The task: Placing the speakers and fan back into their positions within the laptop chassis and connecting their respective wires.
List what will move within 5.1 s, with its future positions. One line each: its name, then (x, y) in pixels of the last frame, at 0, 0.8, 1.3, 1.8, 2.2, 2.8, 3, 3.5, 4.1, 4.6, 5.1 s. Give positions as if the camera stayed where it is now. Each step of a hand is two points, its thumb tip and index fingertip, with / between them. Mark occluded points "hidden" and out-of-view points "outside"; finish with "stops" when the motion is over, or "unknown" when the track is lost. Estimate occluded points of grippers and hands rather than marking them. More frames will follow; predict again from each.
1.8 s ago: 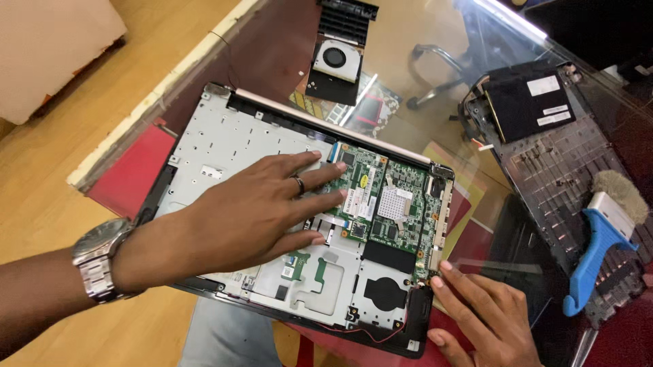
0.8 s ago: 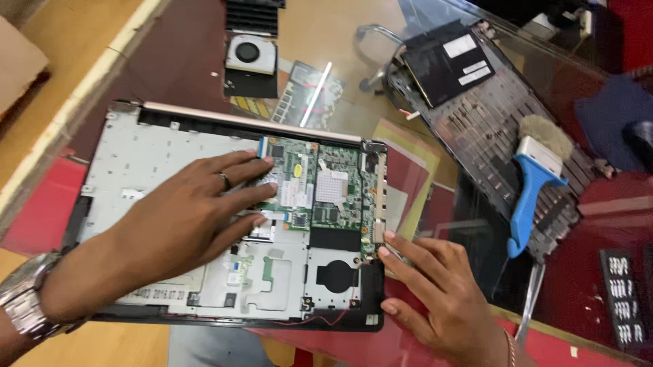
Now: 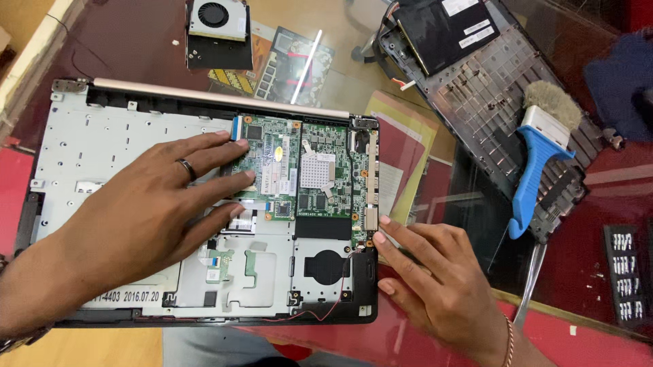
left hand: (239, 214)/(253, 176) (255, 236)/(261, 196) (265, 256)/(276, 201) (262, 263)/(276, 201) (273, 250)/(278, 198) (367, 199)/(379, 127) (358, 201)/(378, 127) (321, 324)/(330, 258) (297, 358)/(298, 309) (287, 355)/(278, 312) (264, 332)/(264, 315)
right hand: (381, 278)/(378, 238) (379, 274)/(376, 237) (385, 271)/(375, 244) (389, 276)/(377, 243) (387, 275)/(374, 242) (381, 279)/(374, 244) (382, 280)/(376, 245) (386, 305)/(387, 268) (367, 317)/(371, 265) (367, 317)/(370, 268) (363, 329)/(353, 304)

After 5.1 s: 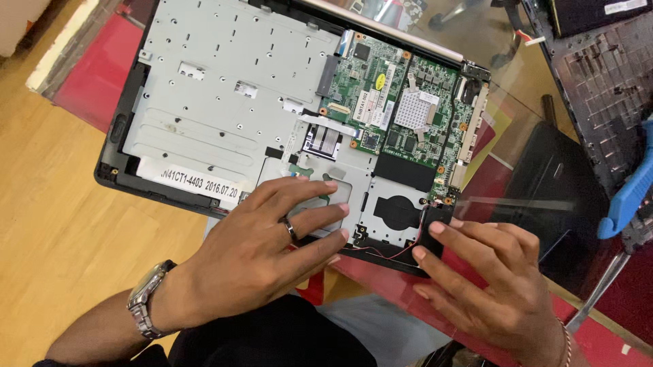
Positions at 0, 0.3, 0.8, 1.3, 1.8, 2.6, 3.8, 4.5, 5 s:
thin red and black speaker wire: (387, 257) (387, 257) (387, 257) (387, 257) (387, 257) (391, 262) (348, 249) (344, 249) (341, 249)
left hand: (337, 251)/(342, 234) (332, 256)/(334, 237) (351, 265)/(353, 247) (229, 228)/(208, 200) (301, 282)/(296, 266) (309, 263)/(308, 249) (307, 262)/(320, 247) (317, 262)/(325, 248) (307, 275)/(308, 247)
right hand: (418, 282)/(418, 254) (419, 281)/(418, 255) (456, 266)/(451, 250) (453, 265)/(456, 237) (403, 259)/(396, 249) (409, 257)/(409, 261) (367, 248)/(360, 257) (354, 260)/(352, 258) (341, 261)/(348, 257)

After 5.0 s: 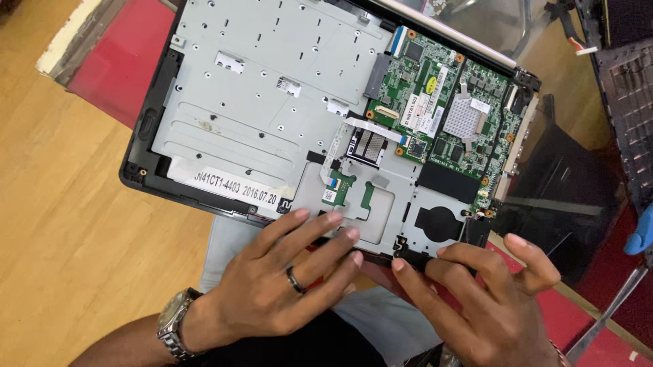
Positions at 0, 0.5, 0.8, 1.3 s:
thin red and black speaker wire: (388, 260) (403, 266) (410, 267) (422, 276)
left hand: (356, 289)/(358, 259) (361, 264)/(375, 262) (378, 278)/(376, 261) (391, 284)/(391, 266)
right hand: (384, 271)/(398, 270) (431, 287)/(419, 283) (440, 290)/(427, 288) (435, 291)/(428, 291)

